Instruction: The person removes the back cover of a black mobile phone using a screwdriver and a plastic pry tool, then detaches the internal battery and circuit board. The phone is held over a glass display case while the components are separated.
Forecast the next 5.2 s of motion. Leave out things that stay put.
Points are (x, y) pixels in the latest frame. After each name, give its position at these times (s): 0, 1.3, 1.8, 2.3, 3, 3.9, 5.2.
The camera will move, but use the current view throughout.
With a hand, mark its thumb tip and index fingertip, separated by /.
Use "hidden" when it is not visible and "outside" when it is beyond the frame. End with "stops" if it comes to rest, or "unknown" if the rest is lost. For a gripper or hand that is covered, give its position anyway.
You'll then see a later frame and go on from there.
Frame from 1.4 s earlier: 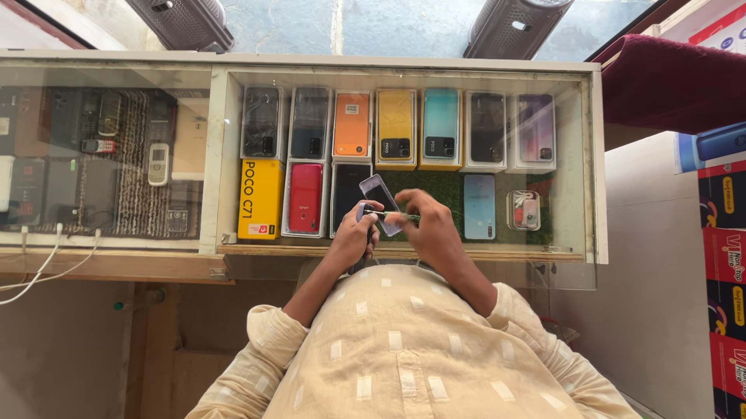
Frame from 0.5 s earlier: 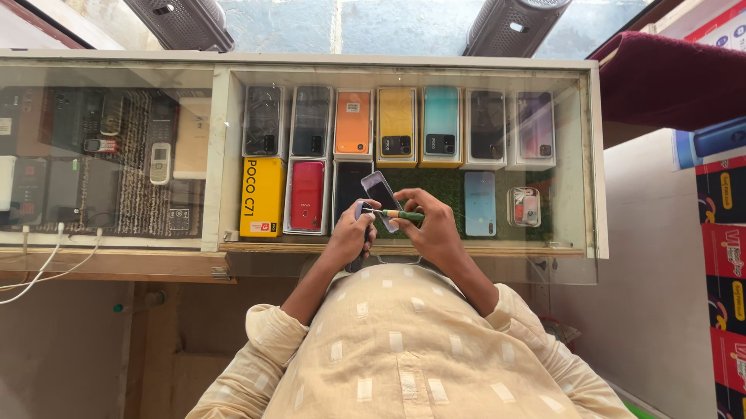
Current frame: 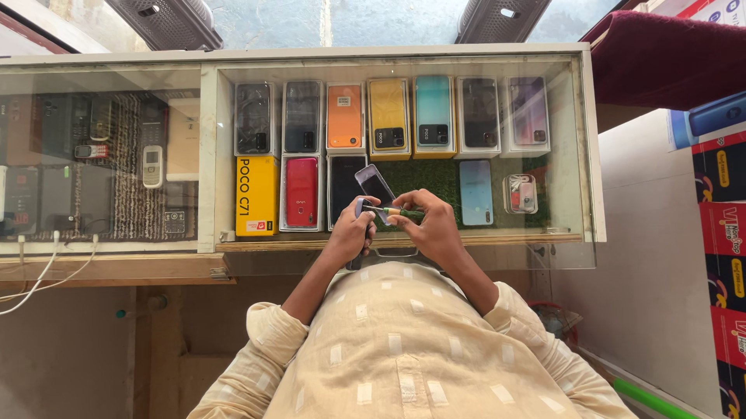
black mobile phone: (359, 233) (363, 221) (373, 274) (382, 295) (373, 201) (361, 208) hidden
black phone back housing: (359, 233) (363, 221) (373, 274) (382, 295) (373, 201) (361, 208) hidden
green and white screwdriver: (397, 212) (430, 204) (418, 198) (411, 194) hidden (422, 201) hidden
left hand: (371, 213)/(379, 205) (368, 199)/(384, 189) (365, 225)/(413, 241) (372, 242)/(418, 256) (346, 190)/(357, 191) (363, 198)/(352, 205) outside
right hand: (389, 217)/(395, 204) (430, 205)/(433, 199) (424, 219)/(415, 204) (432, 237)/(412, 232) (411, 201)/(407, 199) (420, 207)/(424, 187) outside

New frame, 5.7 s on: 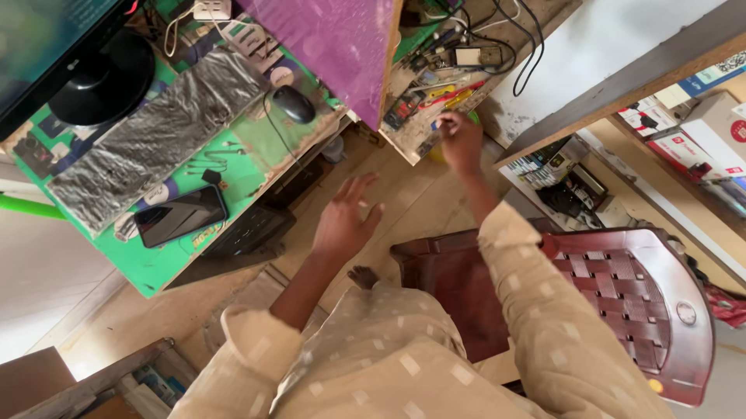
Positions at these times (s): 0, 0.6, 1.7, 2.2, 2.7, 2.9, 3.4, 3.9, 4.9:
yellow plastic pry tool: (441, 92) (441, 92) (408, 122) (403, 173) (394, 192) (394, 194) (384, 205) (205, 327) outside
metal tweezers: hidden (449, 68) (449, 68) (449, 68) (450, 96) (451, 107) (451, 132) (200, 289) outside
left hand: (382, 210)/(375, 178) (417, 183)/(415, 157) (408, 150)/(410, 139) (408, 165)/(406, 165) (395, 188)/(394, 194) (396, 191)/(394, 197) (383, 208)/(384, 212) (212, 335)/(219, 332) outside
right hand: (435, 112)/(432, 106) (459, 69)/(451, 64) (412, 124)/(410, 117) (445, 94)/(437, 90) (432, 67)/(426, 65) (432, 68)/(431, 64) (435, 139)/(447, 134) (212, 291)/(199, 278) outside

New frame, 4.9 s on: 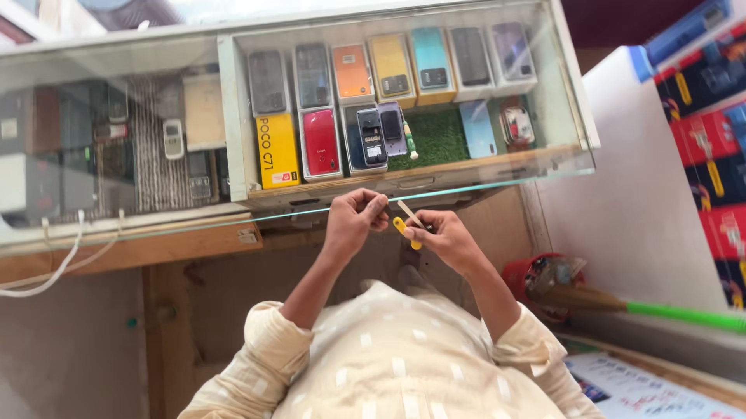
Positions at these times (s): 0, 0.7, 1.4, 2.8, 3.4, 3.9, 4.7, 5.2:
black mobile phone: (372, 136) (372, 136) (368, 122) (383, 117) (384, 113) (386, 123) (378, 117) (376, 121)
black phone back housing: (372, 136) (372, 136) (368, 122) (383, 117) (384, 113) (386, 123) (378, 117) (376, 121)
yellow plastic pry tool: (407, 233) (425, 140) hidden (409, 106) (408, 105) (426, 126) (421, 124) (418, 122)
metal tweezers: (411, 215) (427, 127) (422, 106) (413, 85) stops
lilac keypad phone: (393, 128) (393, 128) (388, 117) outside stops
left hand: (383, 200)/(386, 205) (373, 129)/(337, 106) (383, 137)/(355, 115) (386, 102)/(383, 99) (388, 102)/(383, 97) (384, 104)/(386, 107) (375, 99)/(377, 104) (372, 100)/(376, 104)
right hand: (405, 231)/(406, 233) (420, 127)/(425, 127) (410, 124)/(416, 118) (390, 92)/(392, 90) (391, 90)/(394, 89) (398, 97)/(401, 104) (385, 95)/(388, 101) (384, 95)/(388, 101)

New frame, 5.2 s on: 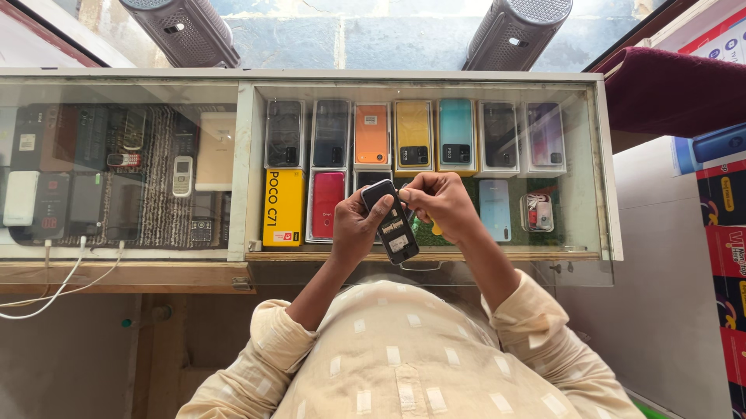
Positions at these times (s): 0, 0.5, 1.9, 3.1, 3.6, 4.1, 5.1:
black mobile phone: (390, 221) (387, 186) (374, 188) (373, 186) (383, 188) (382, 190) (378, 192)
black phone back housing: (390, 221) (387, 186) (374, 188) (373, 186) (383, 188) (382, 190) (378, 192)
yellow plastic pry tool: (435, 226) (430, 247) (435, 238) (426, 241) (421, 194) (419, 197) (413, 200)
left hand: (389, 198)/(393, 198) (370, 193)/(366, 181) (379, 194)/(376, 186) (377, 193)/(379, 179) (388, 201)/(378, 174) (387, 204)/(365, 173) (381, 207)/(360, 176)
right hand: (403, 191)/(406, 196) (425, 213)/(420, 218) (408, 206)/(411, 213) (402, 207)/(406, 213) (403, 173)/(402, 179) (403, 177)/(404, 180) (396, 180)/(397, 184)

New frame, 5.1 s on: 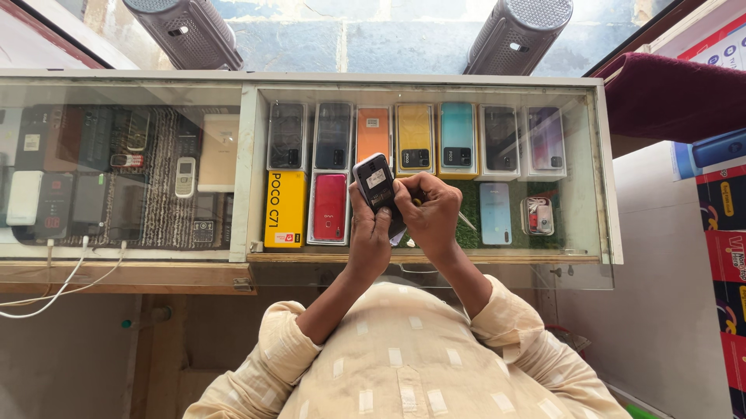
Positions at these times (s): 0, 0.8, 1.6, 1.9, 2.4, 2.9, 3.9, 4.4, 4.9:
black mobile phone: (380, 193) (387, 196) (369, 190) (391, 194) (387, 210) stops
black phone back housing: (380, 193) (387, 196) (369, 190) (391, 194) (387, 210) stops
yellow plastic pry tool: (415, 201) (427, 215) (422, 231) (446, 213) (428, 175) hidden hidden hidden hidden
left hand: (383, 208)/(363, 178) (381, 188)/(395, 180) (308, 183)/(365, 166) (322, 175)/(398, 171) (369, 177)/(408, 181) (354, 184)/(397, 170) (361, 190)/(402, 172) (361, 192)/(401, 174) (353, 192)/(394, 173)
right hand: (398, 181)/(399, 185) (415, 181)/(414, 186) (412, 193)/(399, 202) (427, 174)/(420, 173) (451, 162)/(449, 156) (406, 192)/(407, 187) (410, 186)/(408, 188) (409, 184)/(409, 191) (404, 186)/(402, 192)

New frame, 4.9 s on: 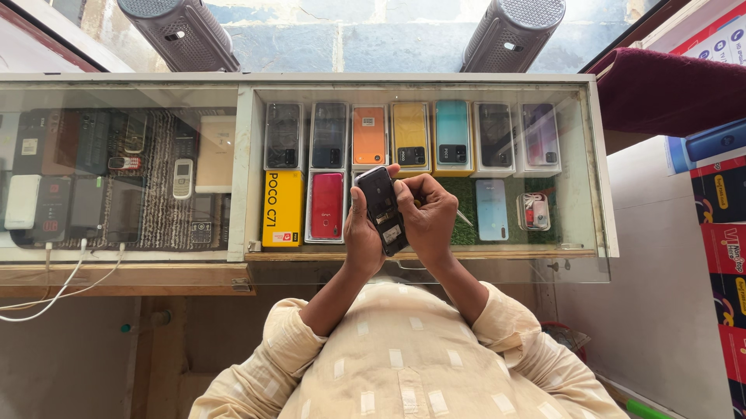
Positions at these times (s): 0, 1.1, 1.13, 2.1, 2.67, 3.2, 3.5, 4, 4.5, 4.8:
black mobile phone: (382, 211) (378, 208) (377, 208) (366, 200) (380, 188) (376, 192) (377, 192) (370, 194) (374, 199) (376, 195)
black phone back housing: (382, 211) (378, 208) (378, 208) (366, 200) (381, 187) (382, 187) (382, 179) (411, 171) stops
left hand: (348, 189)/(389, 170) (348, 188)/(389, 170) (347, 187)/(388, 170) (331, 173)/(374, 162) (344, 164)/(383, 150) (340, 167)/(376, 150) (341, 167)/(380, 151) (335, 168)/(376, 153) (340, 172)/(382, 160) (342, 168)/(382, 157)
right hand: (399, 182)/(398, 189) (389, 187)/(398, 193) (390, 186)/(397, 194) (426, 195)/(428, 189) (376, 220)/(398, 190) (382, 210)/(404, 172) (379, 204)/(403, 166) (429, 163)/(401, 167) (435, 168)/(442, 163) (403, 212)/(394, 219)

